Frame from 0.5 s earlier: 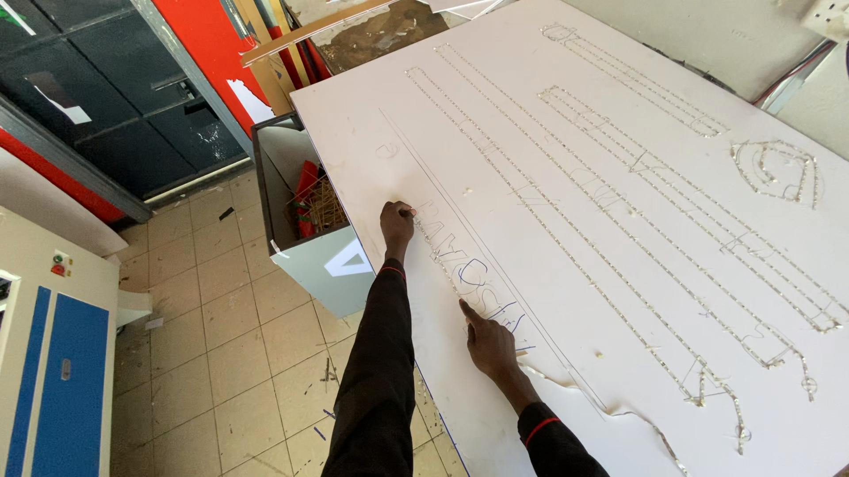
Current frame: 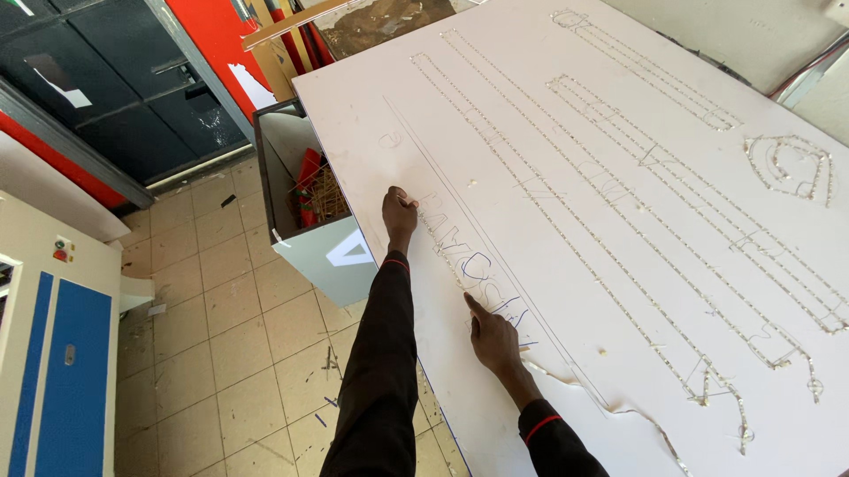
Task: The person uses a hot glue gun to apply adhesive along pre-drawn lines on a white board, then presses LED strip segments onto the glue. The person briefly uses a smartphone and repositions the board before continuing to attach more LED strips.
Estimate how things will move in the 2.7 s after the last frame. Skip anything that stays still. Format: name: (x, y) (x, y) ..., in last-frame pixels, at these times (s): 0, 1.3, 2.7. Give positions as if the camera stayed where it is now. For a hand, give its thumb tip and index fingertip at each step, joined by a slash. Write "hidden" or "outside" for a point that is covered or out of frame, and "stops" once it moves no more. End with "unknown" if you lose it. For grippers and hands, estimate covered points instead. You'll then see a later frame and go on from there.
left hand: (421, 196)/(411, 193) (445, 234)/(421, 204) (493, 308)/(490, 307)
right hand: (475, 322)/(464, 297) (477, 322)/(465, 300) (651, 375)/(646, 366)

